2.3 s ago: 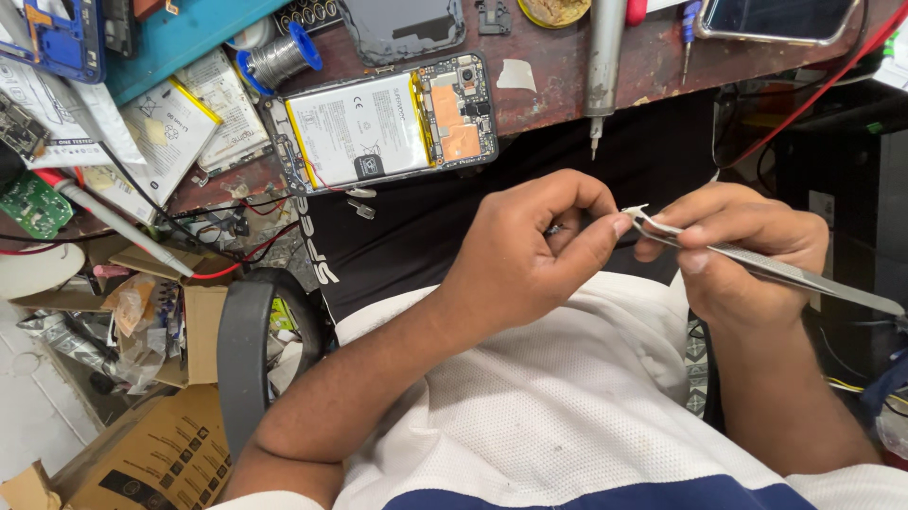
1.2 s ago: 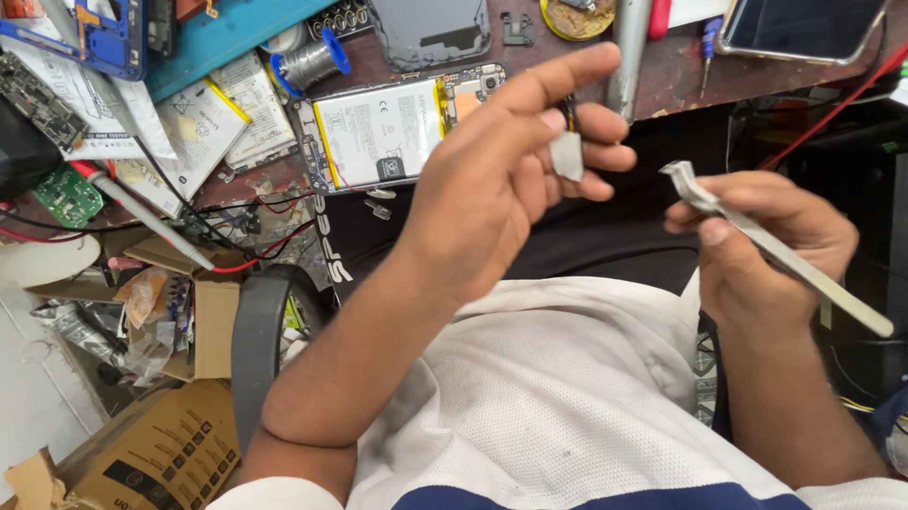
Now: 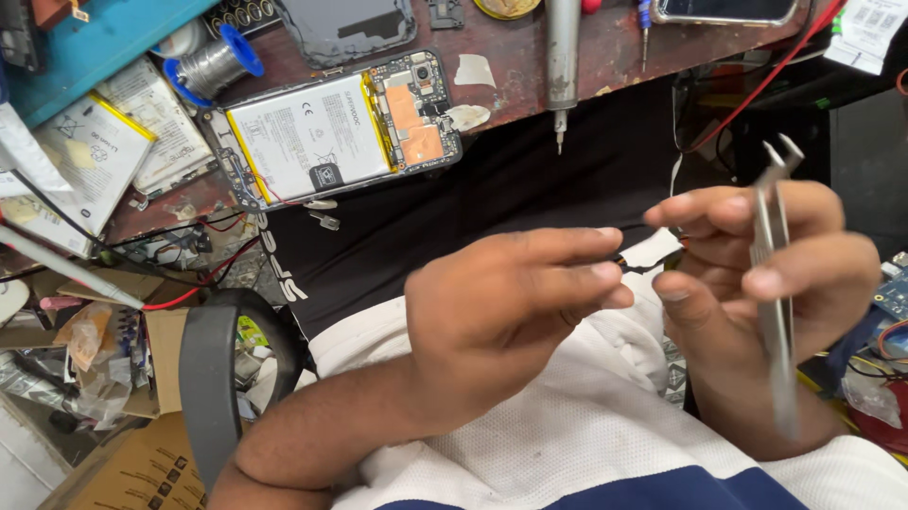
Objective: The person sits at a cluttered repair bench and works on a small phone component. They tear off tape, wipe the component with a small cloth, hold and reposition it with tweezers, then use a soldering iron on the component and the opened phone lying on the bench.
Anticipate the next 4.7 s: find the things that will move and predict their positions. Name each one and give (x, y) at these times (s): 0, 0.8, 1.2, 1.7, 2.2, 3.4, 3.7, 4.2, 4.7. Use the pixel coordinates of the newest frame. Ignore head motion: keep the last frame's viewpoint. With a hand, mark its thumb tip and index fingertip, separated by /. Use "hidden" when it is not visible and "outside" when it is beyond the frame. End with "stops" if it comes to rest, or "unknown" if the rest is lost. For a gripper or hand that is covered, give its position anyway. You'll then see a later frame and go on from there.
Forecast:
angled metal tweezers: (775, 283) (753, 285) (754, 282) (753, 282) (754, 290) (706, 362) (701, 364) (765, 356) (740, 336)
small black flex-cable component with tape: (636, 266) (658, 276) (655, 281) (664, 290) (646, 265) (641, 277) (640, 280) (626, 253) (600, 221)
left hand: (612, 306)/(615, 273) (646, 299)/(645, 265) (626, 300)/(649, 289) (614, 326)/(645, 306) (630, 293)/(619, 258) (612, 306)/(608, 280) (612, 306)/(608, 280) (610, 294)/(600, 249) (592, 261)/(583, 226)
right hand: (668, 280)/(749, 263) (670, 299)/(720, 274) (674, 309)/(730, 280) (692, 320)/(753, 292) (673, 290)/(730, 275) (628, 308)/(666, 336) (624, 318)/(663, 342) (726, 362)/(750, 314) (693, 324)/(705, 281)

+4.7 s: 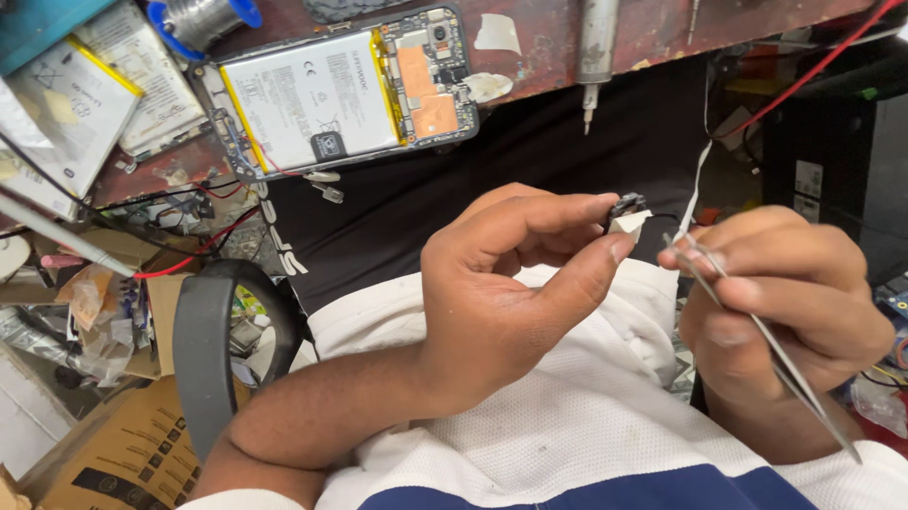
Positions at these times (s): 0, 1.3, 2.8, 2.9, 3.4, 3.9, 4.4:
angled metal tweezers: (769, 344) (762, 372) (778, 347) (780, 333) (786, 322) (730, 359) (719, 357)
small black flex-cable component with tape: (626, 211) (643, 258) (627, 243) (631, 246) (611, 212) (617, 219) (612, 226)
left hand: (613, 253)/(606, 215) (628, 283)/(608, 258) (616, 271)/(598, 259) (617, 274)/(599, 261) (608, 254)/(603, 199) (615, 253)/(613, 215) (605, 250)/(611, 215)
right hand: (717, 328)/(735, 282) (675, 350)/(712, 326) (676, 303)/(714, 282) (692, 297)/(725, 273) (704, 286)/(751, 251) (633, 290)/(669, 275) (618, 289)/(650, 268)

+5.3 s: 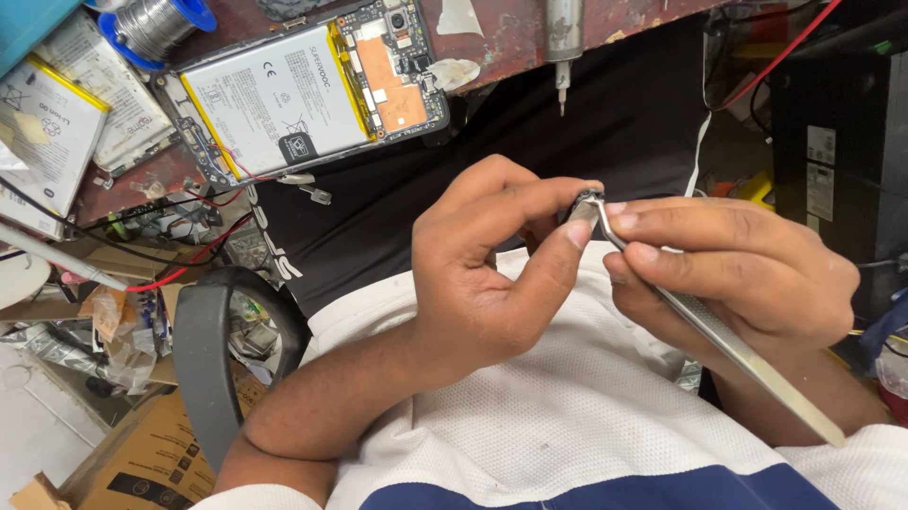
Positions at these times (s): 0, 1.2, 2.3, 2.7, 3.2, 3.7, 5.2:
angled metal tweezers: (715, 329) (741, 319) (777, 252) (748, 248) (804, 245) (865, 224) (735, 332)
small black flex-cable component with tape: (586, 204) (594, 211) (587, 177) (603, 193) (622, 206) (634, 199) (619, 185)
left hand: (578, 227)/(583, 198) (584, 227)/(587, 207) (585, 205)/(579, 172) (597, 220)/(592, 194) (598, 227)/(602, 214) (609, 217)/(610, 207) (608, 233)/(599, 196)
right hand: (612, 267)/(636, 250) (616, 259)/(641, 239) (733, 259)/(728, 199) (638, 216)/(701, 208) (676, 215)/(744, 192) (719, 216)/(775, 172) (637, 280)/(666, 252)

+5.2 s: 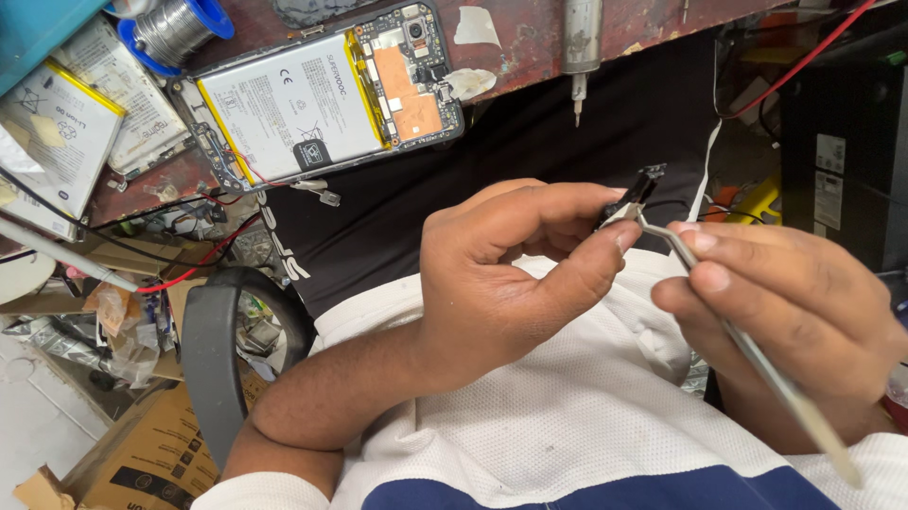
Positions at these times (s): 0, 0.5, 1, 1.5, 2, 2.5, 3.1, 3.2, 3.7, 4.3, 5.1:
angled metal tweezers: (746, 344) (732, 339) (725, 341) (728, 350) (720, 350) (715, 329) (739, 343) (741, 339) (870, 281) (808, 277) (830, 251)
small black flex-cable component with tape: (633, 195) (619, 190) (619, 191) (632, 207) (629, 202) (619, 190) (644, 218) (643, 219) (662, 218) (664, 235) (666, 223)
left hand: (621, 243)/(613, 206) (613, 233)/(604, 196) (606, 241)/(607, 191) (619, 245)/(617, 193) (628, 244)/(618, 199) (616, 228)/(608, 188) (642, 234)/(631, 205) (642, 233)/(631, 203) (639, 238)/(637, 205) (627, 253)/(646, 224) (628, 238)/(645, 212)
right hand: (648, 289)/(678, 263) (647, 288)/(672, 267) (644, 268)/(669, 267) (651, 288)/(675, 284) (645, 291)/(663, 272) (648, 279)/(671, 262) (666, 289)/(695, 288) (666, 286)/(699, 286) (703, 257)/(777, 239) (680, 248)/(749, 232) (696, 232)/(769, 206)

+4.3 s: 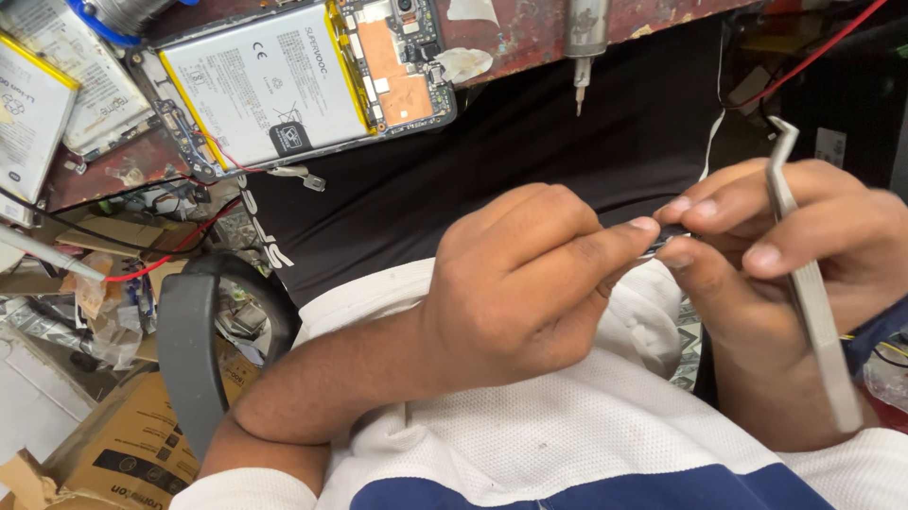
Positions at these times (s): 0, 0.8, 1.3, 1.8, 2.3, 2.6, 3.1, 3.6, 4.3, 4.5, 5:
angled metal tweezers: (810, 280) (835, 254) (823, 269) (819, 251) (785, 311) (765, 330) (746, 348) (740, 348) (766, 333) (794, 328) (793, 267)
small black flex-cable component with tape: (664, 234) (666, 221) (649, 223) (665, 221) (661, 242) (668, 249) (674, 263) (672, 262) (684, 253) (666, 250) (666, 238)
left hand: (625, 251)/(648, 223) (627, 237)/(647, 209) (646, 244)/(643, 215) (642, 243)/(655, 206) (640, 264)/(661, 220) (635, 276)/(662, 229) (629, 291)/(656, 247) (626, 292)/(654, 249) (633, 273)/(665, 241) (623, 272)/(654, 232) (621, 260)/(650, 227)
right hand: (678, 246)/(752, 233) (696, 229)/(774, 205) (692, 230)/(760, 216) (696, 225)/(766, 209) (669, 251)/(730, 271) (654, 287)/(694, 305) (635, 291)/(674, 323) (639, 297)/(672, 326) (653, 272)/(711, 315) (694, 246)/(762, 269) (683, 246)/(763, 216)

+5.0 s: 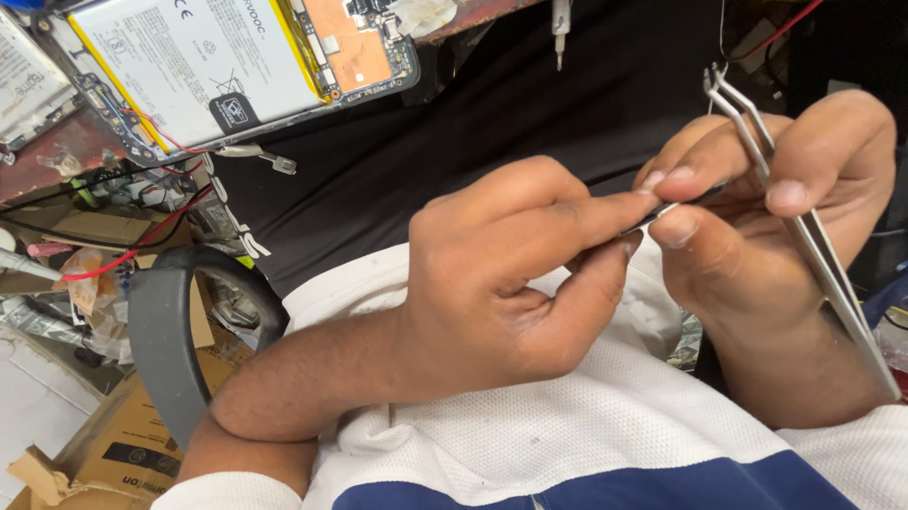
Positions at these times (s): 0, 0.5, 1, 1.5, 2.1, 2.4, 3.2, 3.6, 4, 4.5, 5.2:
angled metal tweezers: (806, 234) (791, 210) (798, 205) (819, 194) (820, 200) (825, 220) (816, 208) (817, 161) (787, 105) (800, 163) (437, 220)
small black flex-cable component with tape: (664, 208) (656, 177) (652, 164) (681, 161) (659, 172) (653, 170) (652, 193) (676, 179) (659, 161) (621, 129) (279, 208)
left hand: (614, 235)/(644, 196) (611, 212)/(637, 167) (658, 216)/(630, 162) (644, 200)/(635, 163) (614, 185)/(617, 156) (642, 197)/(627, 143) (660, 232)/(622, 189) (640, 215)/(632, 173) (637, 197)/(612, 132) (555, 191)/(523, 177) (263, 239)/(191, 214)
right hand: (683, 216)/(772, 179) (669, 188)/(757, 149) (684, 150)/(758, 137) (704, 166)/(783, 137) (705, 173)/(787, 147) (705, 166)/(789, 151) (708, 185)/(775, 169) (728, 166)/(782, 151) (720, 160)/(727, 167) (672, 117)/(743, 128) (340, 182)/(412, 163)

